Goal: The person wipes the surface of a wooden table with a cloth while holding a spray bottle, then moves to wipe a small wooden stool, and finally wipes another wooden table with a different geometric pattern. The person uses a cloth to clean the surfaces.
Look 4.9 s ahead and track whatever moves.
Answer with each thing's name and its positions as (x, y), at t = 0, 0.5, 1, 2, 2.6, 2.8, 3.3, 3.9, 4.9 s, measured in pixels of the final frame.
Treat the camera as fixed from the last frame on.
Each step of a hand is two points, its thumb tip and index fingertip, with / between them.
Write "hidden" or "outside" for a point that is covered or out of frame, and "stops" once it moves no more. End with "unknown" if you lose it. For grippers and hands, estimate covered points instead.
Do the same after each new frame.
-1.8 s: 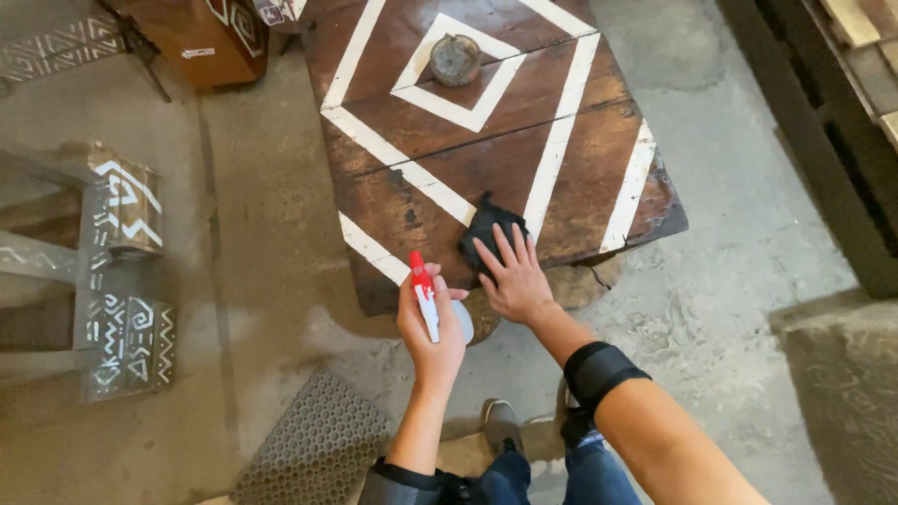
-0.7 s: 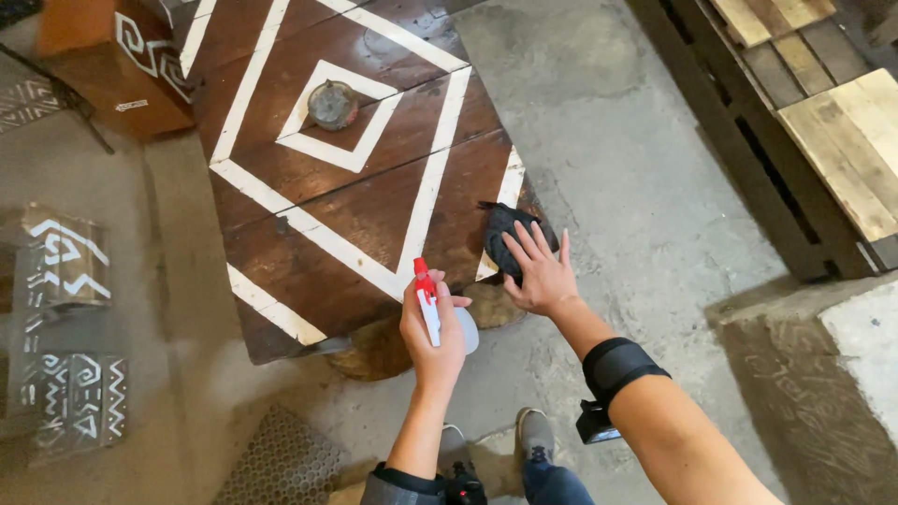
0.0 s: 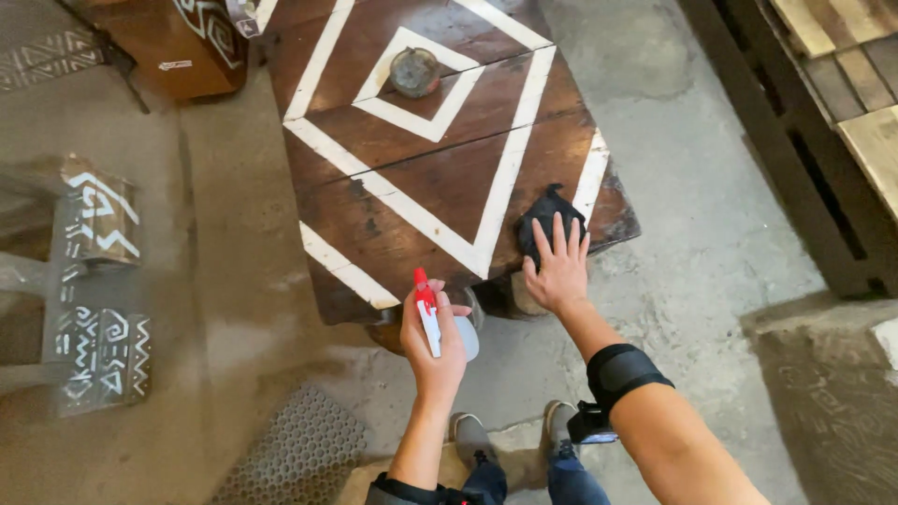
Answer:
white spray bottle with red nozzle: (439, 324) (368, 368) (452, 366) (801, 487) outside outside outside outside outside
black and green cloth: (550, 229) (440, 264) (566, 312) (769, 347) (806, 437) (848, 468) outside outside outside
left hand: (441, 298)/(439, 284) (370, 343)/(368, 328) (469, 338)/(472, 323) (837, 490)/(828, 469) outside outside outside outside outside
right hand: (527, 262)/(537, 219) (453, 305)/(430, 270) (560, 329)/(557, 300) (780, 379)/(825, 364) (796, 436)/(757, 425) (820, 473)/(803, 443) outside outside outside

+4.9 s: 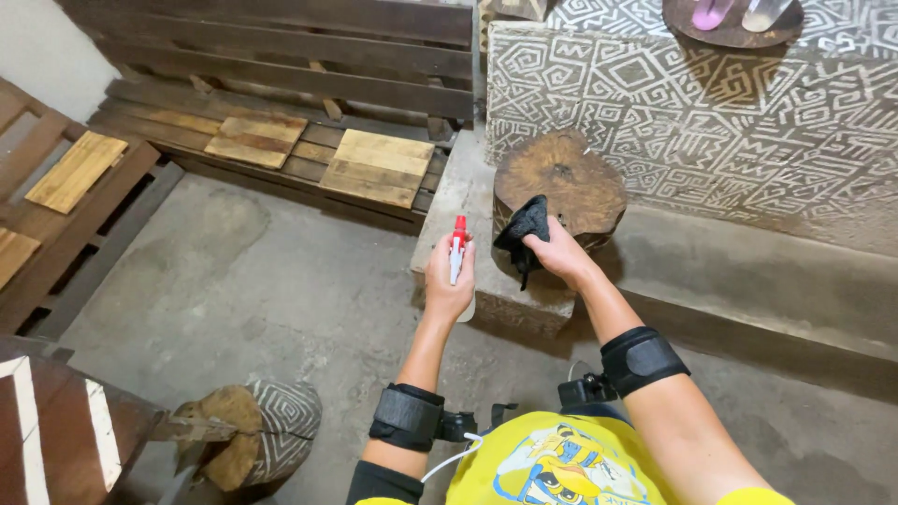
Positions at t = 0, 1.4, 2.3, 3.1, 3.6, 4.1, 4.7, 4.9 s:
white spray bottle with red nozzle: (457, 262) (569, 183) (556, 184) (573, 154) (586, 142) (578, 143) (519, 190) (520, 195)
black and green cloth: (523, 233) (572, 156) (536, 182) (556, 156) (582, 151) (589, 145) (528, 174) (526, 185)
left hand: (470, 244)/(466, 237) (570, 167)/(555, 162) (558, 173)/(549, 167) (577, 145)/(568, 139) (590, 134)/(583, 129) (581, 133)/(572, 128) (518, 179)/(507, 174) (521, 183)/(508, 176)
right hand: (525, 237)/(520, 224) (577, 165)/(574, 144) (535, 203)/(524, 180) (555, 175)/(543, 154) (580, 168)/(574, 146) (573, 167)/(577, 140) (522, 197)/(512, 176) (522, 208)/(510, 190)

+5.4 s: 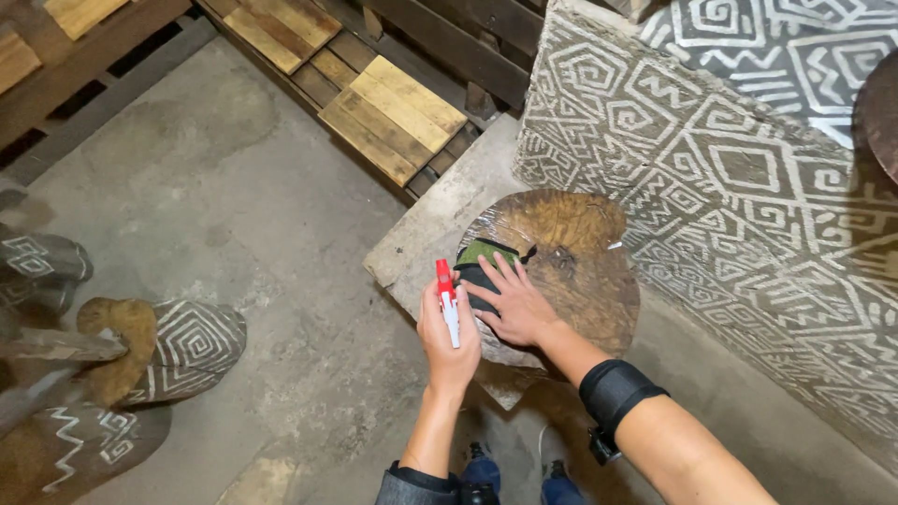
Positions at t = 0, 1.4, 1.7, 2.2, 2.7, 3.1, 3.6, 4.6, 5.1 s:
white spray bottle with red nozzle: (450, 307) (508, 292) (472, 320) (416, 375) (410, 404) (453, 376) (499, 333) (534, 339) (530, 360)
black and green cloth: (485, 272) (581, 222) (547, 243) (486, 291) (482, 336) (485, 329) (535, 278) (570, 298) (573, 290)
left hand: (461, 291)/(450, 274) (515, 277)/(505, 259) (476, 304)/(465, 287) (421, 358)/(410, 338) (414, 387)/(402, 363) (459, 355)/(447, 334) (501, 311)/(489, 295) (538, 316)/(524, 301) (534, 337)/(521, 320)
right hand: (476, 315)/(462, 282) (563, 249)/(568, 215) (530, 276)/(529, 241) (473, 328)/(464, 293) (480, 375)/(463, 350) (485, 370)/(467, 335) (538, 314)/(522, 274) (610, 280)/(636, 257) (555, 302)/(573, 257)

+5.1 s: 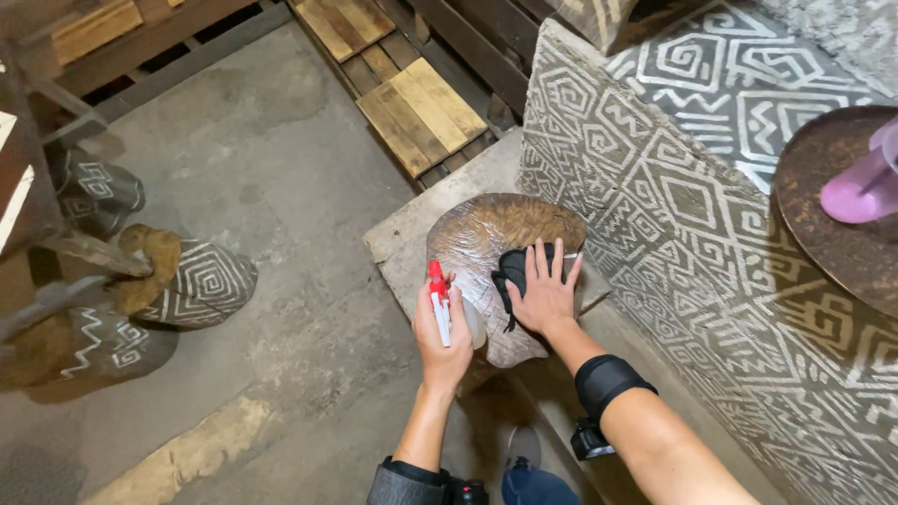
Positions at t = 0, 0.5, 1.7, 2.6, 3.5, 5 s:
white spray bottle with red nozzle: (448, 309) (393, 343) (484, 331) (449, 369) (384, 391) (285, 389)
black and green cloth: (528, 276) (461, 299) (537, 285) (545, 320) (463, 328) (328, 384)
left hand: (454, 290)/(446, 275) (398, 324)/(389, 308) (492, 314)/(484, 296) (456, 351)/(447, 333) (391, 371)/(386, 353) (298, 395)/(304, 375)
right hand: (510, 284)/(532, 246) (450, 317)/(447, 283) (524, 298)/(522, 266) (528, 332)/(547, 298) (456, 355)/(450, 315) (314, 374)/(330, 357)

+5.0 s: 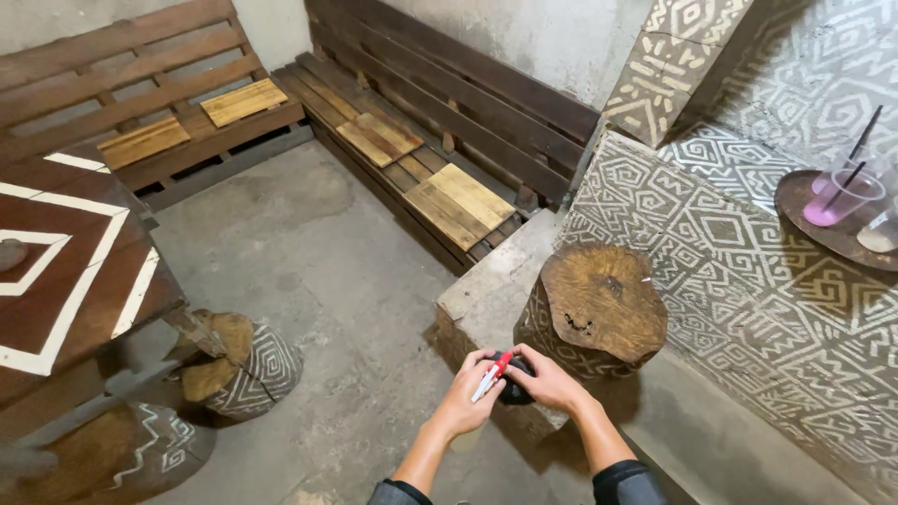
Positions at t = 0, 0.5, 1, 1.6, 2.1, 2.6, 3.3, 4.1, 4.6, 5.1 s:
white spray bottle with red nozzle: (487, 383) (476, 414) (400, 457) outside outside outside outside outside outside outside
black and green cloth: (514, 380) (504, 410) (437, 451) outside outside outside outside outside outside outside
left hand: (502, 385)/(501, 370) (492, 414)/(491, 392) (416, 451)/(416, 429) outside outside outside outside outside outside outside
right hand: (506, 370)/(506, 360) (495, 400)/(491, 385) (428, 478)/(427, 419) outside/(317, 493) outside outside outside outside outside outside

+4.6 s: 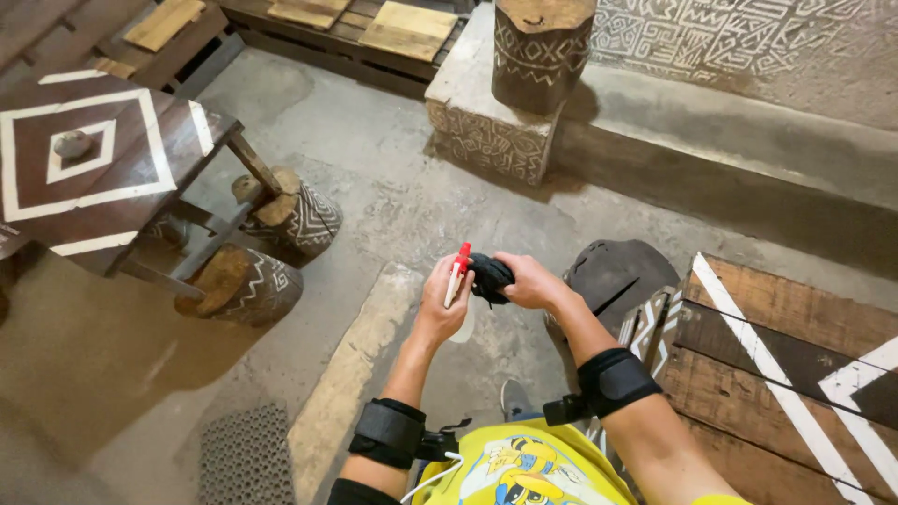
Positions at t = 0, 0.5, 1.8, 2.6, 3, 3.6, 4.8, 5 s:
white spray bottle with red nozzle: (456, 283) (385, 326) (441, 415) (504, 494) outside outside outside outside
black and green cloth: (488, 278) (430, 318) (477, 408) (537, 471) outside outside outside outside
left hand: (469, 274)/(464, 257) (398, 318)/(395, 301) (456, 410)/(454, 395) (522, 490)/(520, 470) outside outside outside outside
right hand: (503, 286)/(488, 264) (440, 330)/(432, 305) (478, 417)/(474, 396) (539, 481)/(530, 447) outside outside outside outside

